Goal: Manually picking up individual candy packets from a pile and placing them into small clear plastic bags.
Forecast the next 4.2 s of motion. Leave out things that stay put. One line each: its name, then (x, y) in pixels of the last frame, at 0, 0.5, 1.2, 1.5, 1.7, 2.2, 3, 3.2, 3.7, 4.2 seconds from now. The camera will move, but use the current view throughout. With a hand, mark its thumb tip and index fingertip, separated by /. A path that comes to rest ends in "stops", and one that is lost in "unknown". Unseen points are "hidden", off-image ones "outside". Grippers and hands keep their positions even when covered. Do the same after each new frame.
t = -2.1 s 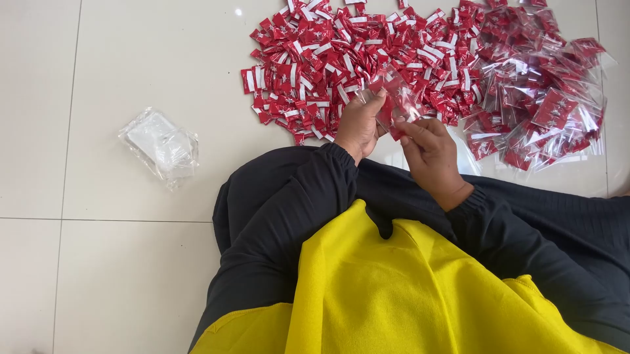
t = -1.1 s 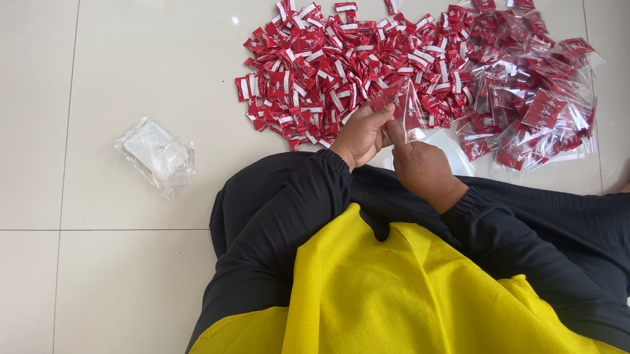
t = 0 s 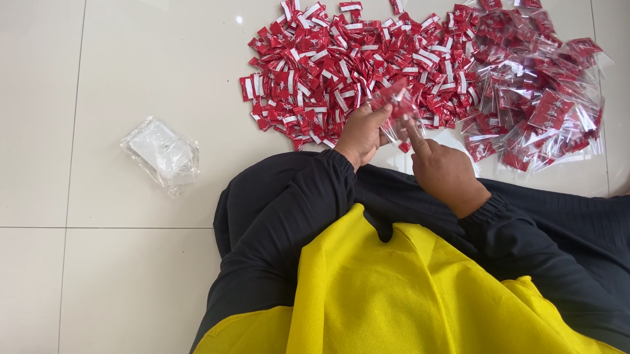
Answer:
small clear plastic bag with red candy: (396, 110) (400, 113) (388, 106) (406, 123) (407, 144) (438, 167) hidden hidden hidden hidden
red candy packet: (393, 110) (397, 106) (386, 99) (405, 117) (404, 141) (435, 158) hidden hidden hidden hidden
left hand: (389, 106)/(392, 101) (394, 112)/(395, 111) (375, 99)/(380, 97) (398, 123)/(402, 119) (403, 125)/(404, 119) (391, 137)/(391, 132) (388, 134)/(389, 132) (389, 135)/(390, 132) (397, 199)/(393, 196) (397, 196)/(390, 196)
right hand: (418, 154)/(409, 121) (409, 155)/(396, 124) (417, 155)/(404, 139) (422, 132)/(425, 120) (422, 142)/(422, 137) (456, 161)/(454, 158) (445, 166)/(450, 158) (446, 166)/(449, 165) (438, 174)/(447, 176) (439, 162)/(445, 156)

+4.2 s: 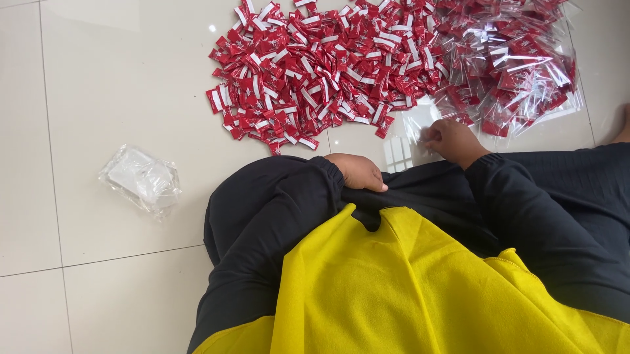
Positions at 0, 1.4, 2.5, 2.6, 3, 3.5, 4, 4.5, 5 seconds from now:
small clear plastic bag: (418, 131) (360, 107) (357, 109) (358, 108) (362, 111) (363, 115) (368, 113) (348, 106) (350, 106)
red candy packet: (384, 126) (386, 141) hidden hidden hidden hidden hidden (400, 131) (388, 134)
left hand: (383, 187)/(379, 188) (356, 112)/(359, 113) (348, 104)/(350, 106) (348, 104)/(349, 107) (353, 106)/(353, 108) (351, 102)/(360, 104) (356, 98)/(361, 94) (331, 98)/(344, 99) (331, 98)/(345, 100)
right hand: (427, 144)/(433, 137) (391, 142)/(386, 137) (398, 142)/(377, 128) (397, 140)/(376, 127) (394, 142)/(370, 127) (387, 141)/(362, 126) (389, 140)/(361, 118) (397, 142)/(392, 123) (401, 136)/(402, 128)

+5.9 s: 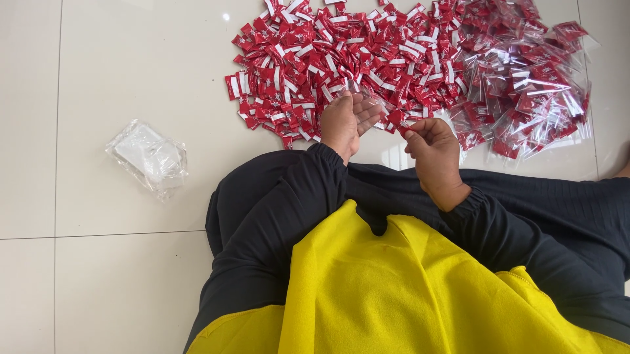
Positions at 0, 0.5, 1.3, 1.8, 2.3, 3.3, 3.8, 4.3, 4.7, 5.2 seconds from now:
small clear plastic bag: (362, 105) (363, 104) (378, 109) (378, 109) (380, 116) (373, 107) stops
red candy packet: (401, 123) (401, 118) (394, 116) (393, 117) (390, 114) (364, 90) stops
red candy packet: hidden hidden hidden hidden hidden hidden (397, 132) (426, 129) (434, 122) (418, 123)
left hand: (343, 93)/(355, 98) (341, 93)/(356, 98) (375, 105)/(376, 101) (374, 104)/(374, 101) (383, 110)/(383, 108) (370, 104)/(366, 102) (372, 104)/(370, 102) (371, 104)/(370, 101) (370, 104)/(367, 101) (366, 101)/(369, 99)
right hand: (409, 132)/(412, 128) (410, 129)/(411, 124) (414, 133)/(410, 127) (413, 145)/(403, 127) (405, 147)/(394, 122) (405, 139)/(395, 123) (401, 144)/(393, 140) (435, 136)/(429, 113) (441, 123)/(445, 115) (422, 121)/(428, 108)

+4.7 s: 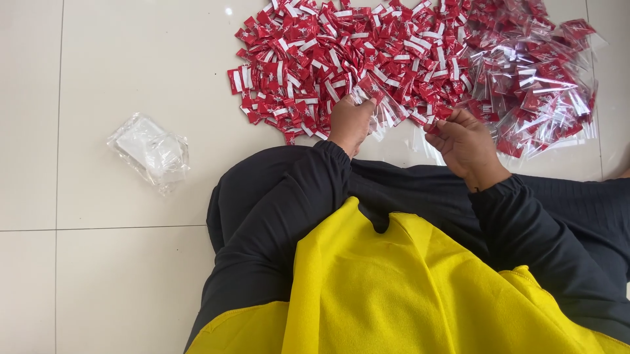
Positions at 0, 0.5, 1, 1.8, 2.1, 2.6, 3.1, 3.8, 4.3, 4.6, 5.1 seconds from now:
small clear plastic bag: (377, 103) (375, 104) (378, 104) (381, 109) (382, 110) (386, 117) (377, 117) (378, 120) (371, 111) (371, 109) (371, 116)
red candy packet: (369, 87) (368, 88) (370, 89) (376, 92) (383, 95) (390, 104) (381, 106) (382, 110) (369, 98) stops
red candy packet: (436, 123) (420, 123) (398, 121) (385, 119) (389, 120) (386, 111) (374, 113) (374, 116) (365, 109) (363, 107) (367, 113)
left hand: (372, 104)/(369, 101) (369, 100)/(371, 98) (372, 99)/(373, 95) (381, 105)/(382, 103) (387, 108)/(387, 105) (381, 118)/(382, 112) (368, 117)/(371, 112) (375, 123)/(378, 121) (356, 107)/(360, 108) (352, 103)/(355, 102) (365, 112)/(364, 112)
right hand: (443, 124)/(447, 116) (425, 121)/(431, 109) (408, 126)/(406, 118) (408, 143)/(382, 129) (401, 142)/(378, 127) (399, 144)/(385, 119) (392, 153)/(380, 128) (390, 148)/(376, 127) (388, 154)/(375, 140) (389, 193)/(377, 175) (404, 143)/(395, 133)

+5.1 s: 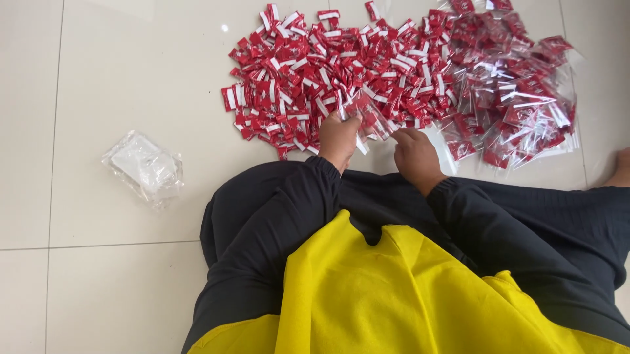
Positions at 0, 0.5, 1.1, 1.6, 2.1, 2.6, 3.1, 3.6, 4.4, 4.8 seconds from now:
small clear plastic bag: (367, 119) (361, 117) (361, 118) (377, 158) (369, 167) (369, 163) (355, 160) (360, 161) (348, 132) (363, 149)
red candy packet: (362, 103) (358, 102) (361, 105) (377, 143) (371, 153) (368, 149) (358, 145) (360, 147) (351, 120) (367, 132)
red candy packet: (363, 116) (357, 113) (359, 115) (375, 152) (368, 161) (366, 158) (356, 154) (359, 156) (346, 127) (361, 138)
red candy packet: hidden hidden (491, 211) (471, 202) (481, 213) (473, 201) (451, 214) (445, 212) (374, 150) (375, 151)
left hand: (361, 116)/(360, 115) (358, 116)/(356, 116) (354, 115)/(351, 114) (372, 152)/(374, 149) (365, 156)/(364, 149) (363, 157)/(361, 149) (351, 151)/(353, 144) (354, 152)/(357, 146) (343, 128)/(341, 123) (364, 142)/(362, 135)
right hand: (400, 145)/(391, 135) (388, 131)/(386, 126) (497, 217)/(487, 206) (479, 206)/(468, 200) (486, 214)/(478, 210) (478, 204)/(471, 199) (456, 215)/(448, 212) (450, 214)/(441, 210) (380, 157)/(376, 149) (383, 160)/(382, 151)

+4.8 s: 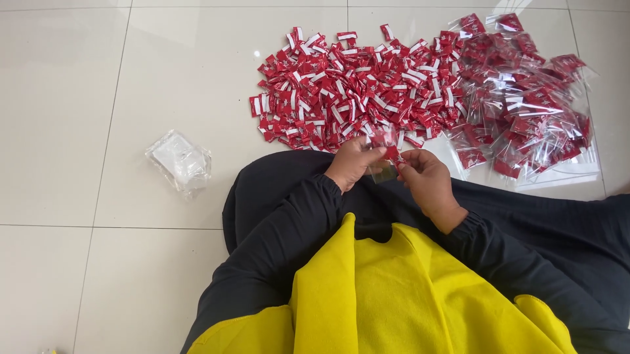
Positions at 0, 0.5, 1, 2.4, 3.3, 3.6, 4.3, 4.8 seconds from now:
small clear plastic bag: (382, 155) (375, 145) (378, 136) stops
red candy packet: (386, 139) (378, 133) (377, 123) (377, 119) (386, 123) stops
red candy packet: (380, 145) (372, 141) (373, 132) (372, 128) (379, 130) (381, 129) stops
red candy packet: (394, 157) (409, 155) (421, 152) (389, 150) (388, 152) (381, 146) (378, 148) (377, 141)
left hand: (383, 148)/(381, 142) (369, 137)/(369, 136) (364, 130)/(366, 131) (366, 126)/(368, 128) (371, 128)/(376, 131) (374, 127)/(379, 130) (373, 127)/(377, 123) (374, 130)/(377, 130)
right hand: (402, 167)/(401, 158) (409, 159)/(409, 152) (426, 152)/(423, 147) (399, 158)/(402, 155) (395, 173)/(391, 148) (397, 171)/(385, 146) (404, 177)/(386, 154) (395, 178)/(380, 148)

